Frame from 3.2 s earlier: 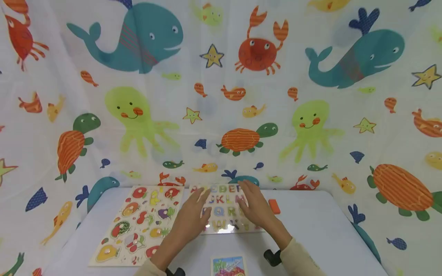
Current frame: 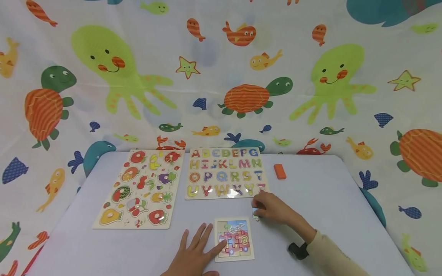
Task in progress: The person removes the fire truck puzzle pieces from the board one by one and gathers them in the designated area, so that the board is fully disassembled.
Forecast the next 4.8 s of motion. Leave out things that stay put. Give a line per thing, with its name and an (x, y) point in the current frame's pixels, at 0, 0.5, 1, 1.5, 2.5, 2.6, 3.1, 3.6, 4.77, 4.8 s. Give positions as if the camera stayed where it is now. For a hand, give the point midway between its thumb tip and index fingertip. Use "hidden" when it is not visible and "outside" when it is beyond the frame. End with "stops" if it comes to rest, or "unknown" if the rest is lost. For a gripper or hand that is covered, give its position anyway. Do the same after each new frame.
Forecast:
puzzle piece with blue sky and treetop: (233, 226) (233, 224) (233, 226) (233, 225) (268, 212) (268, 212) hidden hidden (271, 212) (271, 212)
puzzle piece with sky and white ladder: (242, 226) (242, 226) (242, 226) (242, 226) (242, 226) (242, 226) (242, 226) (241, 226) (285, 213) (285, 214)
right hand: (250, 213) (228, 227) (225, 229) (225, 229) (266, 212) (266, 211) (248, 216) (235, 228) (280, 211) (280, 211)

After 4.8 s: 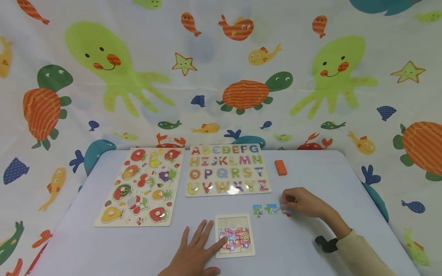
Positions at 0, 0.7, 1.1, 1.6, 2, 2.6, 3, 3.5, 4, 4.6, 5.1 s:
puzzle piece with red truck cab: (224, 234) (224, 234) (223, 234) (224, 235) (224, 233) (260, 224) (260, 225) hidden hidden hidden hidden
right hand: (280, 208) (256, 212) (223, 239) (222, 237) (224, 235) (257, 228) (257, 226) (227, 236) stops

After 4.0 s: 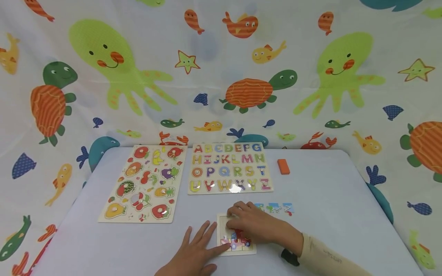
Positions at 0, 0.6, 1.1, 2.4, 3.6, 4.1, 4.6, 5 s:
puzzle piece with red truck body: (237, 233) (237, 231) (238, 229) (276, 224) hidden hidden (277, 225) (277, 225)
puzzle piece with yellow coiled hose: (246, 234) (246, 234) (246, 234) (246, 234) (246, 232) (257, 225) (294, 227) (290, 225)
right hand: (229, 235) (228, 234) (230, 232) (266, 219) (239, 233) (253, 230) (288, 230) (283, 225)

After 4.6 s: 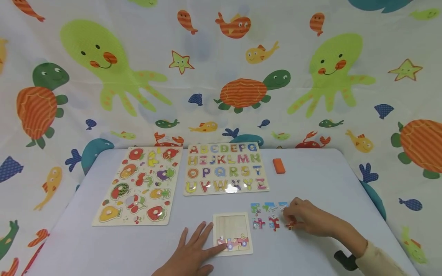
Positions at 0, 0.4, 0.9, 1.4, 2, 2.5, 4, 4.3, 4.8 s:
puzzle piece with red truck bumper: (222, 242) (222, 242) (222, 242) (222, 242) (223, 244) (223, 244) (260, 239) (259, 239) hidden
right hand: (284, 228) (280, 224) (266, 221) (224, 242) (220, 245) (216, 244) (255, 238) (250, 238) (225, 245)

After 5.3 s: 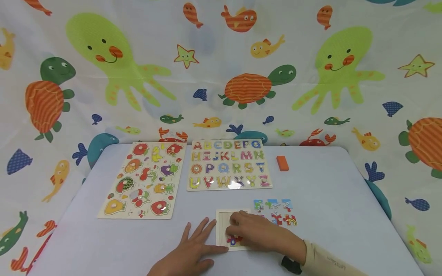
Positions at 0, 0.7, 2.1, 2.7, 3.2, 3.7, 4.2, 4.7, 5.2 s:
puzzle piece with blue front wheel: (235, 240) (234, 240) (276, 234) hidden hidden hidden (278, 235) stops
puzzle piece with blue rear wheel: (246, 239) (246, 239) (246, 239) (246, 238) (246, 239) (252, 244) (296, 237) (293, 235) (293, 236)
right hand: (229, 242) (230, 245) (270, 238) (243, 237) (238, 242) (247, 248) (292, 241) (283, 232) (286, 233)

